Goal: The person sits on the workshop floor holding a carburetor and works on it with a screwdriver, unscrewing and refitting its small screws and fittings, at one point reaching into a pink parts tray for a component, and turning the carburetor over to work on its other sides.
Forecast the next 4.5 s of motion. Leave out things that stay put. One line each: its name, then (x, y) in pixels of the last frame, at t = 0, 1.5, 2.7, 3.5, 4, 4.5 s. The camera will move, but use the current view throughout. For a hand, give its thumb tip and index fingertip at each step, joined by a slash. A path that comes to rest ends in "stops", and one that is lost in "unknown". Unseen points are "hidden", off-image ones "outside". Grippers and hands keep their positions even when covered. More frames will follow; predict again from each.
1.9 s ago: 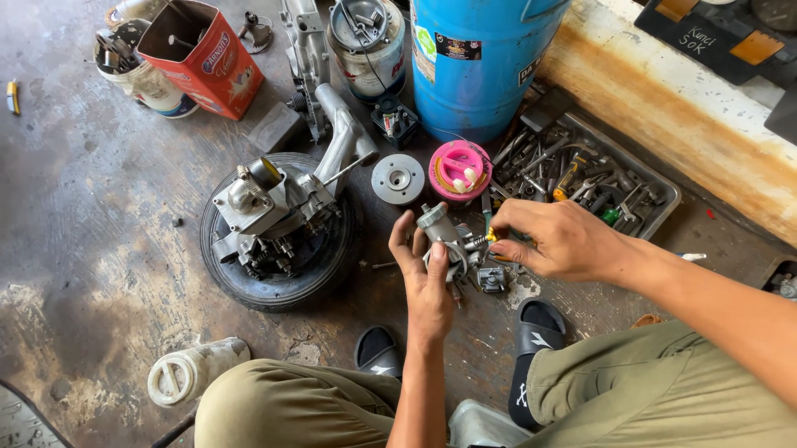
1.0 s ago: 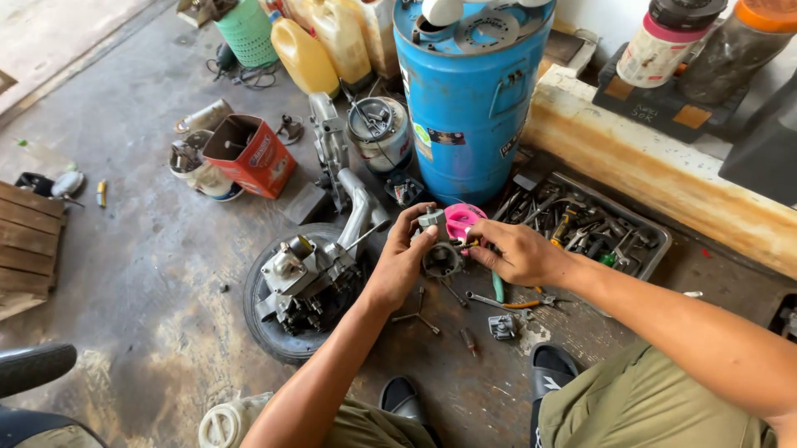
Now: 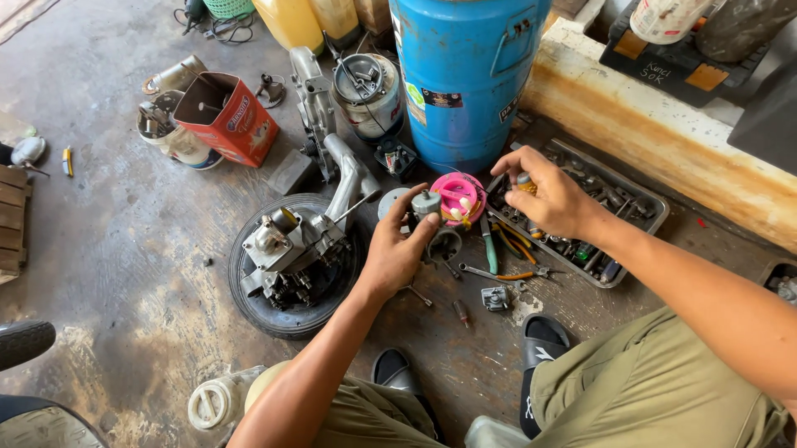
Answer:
grey metal carburetor: (436, 228) (423, 237) (429, 244) (431, 244) (413, 224) (417, 227)
yellow-handled screwdriver: (526, 185) (514, 203) (506, 243) (507, 255) (531, 201) (490, 214)
left hand: (434, 218)/(425, 185) (388, 205)/(413, 210) (392, 223)/(423, 228) (392, 222)/(423, 229) (371, 200)/(406, 203) (385, 196)/(399, 206)
right hand: (515, 192)/(498, 170) (528, 211)/(527, 195) (508, 260)/(522, 231) (495, 272)/(515, 244) (528, 198)/(553, 175) (479, 225)/(467, 198)

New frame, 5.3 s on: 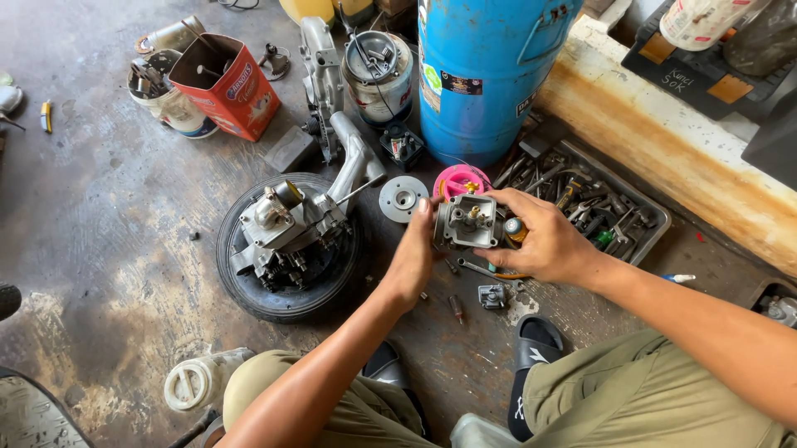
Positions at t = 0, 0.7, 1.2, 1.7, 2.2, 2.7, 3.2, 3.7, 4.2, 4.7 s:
grey metal carburetor: (470, 221) (479, 229) (478, 234) (485, 248) (481, 257) (482, 257) (464, 224) stops
yellow-handled screwdriver: (514, 231) (519, 237) (527, 240) (535, 251) (529, 257) (530, 258) hidden hidden hidden (535, 234)
left hand: (425, 195)/(447, 192) (476, 228)/(478, 216) (503, 275)/(467, 176) (447, 211)/(471, 190) (471, 217)/(467, 208) (468, 216)/(464, 207) (484, 263)/(458, 189) (484, 254)/(439, 168) stops
right hand: (482, 255)/(482, 200) (484, 262)/(488, 206) (490, 272)/(490, 207) (499, 267)/(491, 213) (494, 279)/(481, 225) (494, 274)/(481, 223) (502, 244)/(486, 224) (505, 236)/(497, 220) (502, 236)/(501, 218) (503, 231)/(499, 212)

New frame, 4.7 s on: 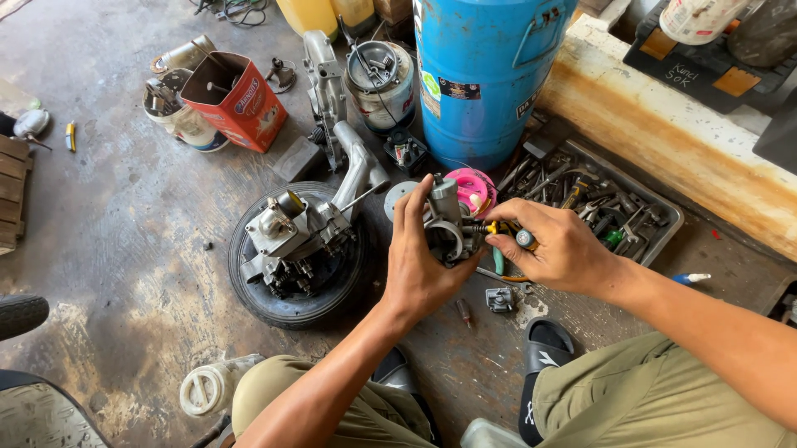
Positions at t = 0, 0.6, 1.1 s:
left hand: (480, 254)/(427, 173) (489, 260)/(440, 175) (460, 249)/(436, 191)
right hand: (493, 237)/(489, 218) (500, 255)/(482, 204) (501, 240)/(487, 195)

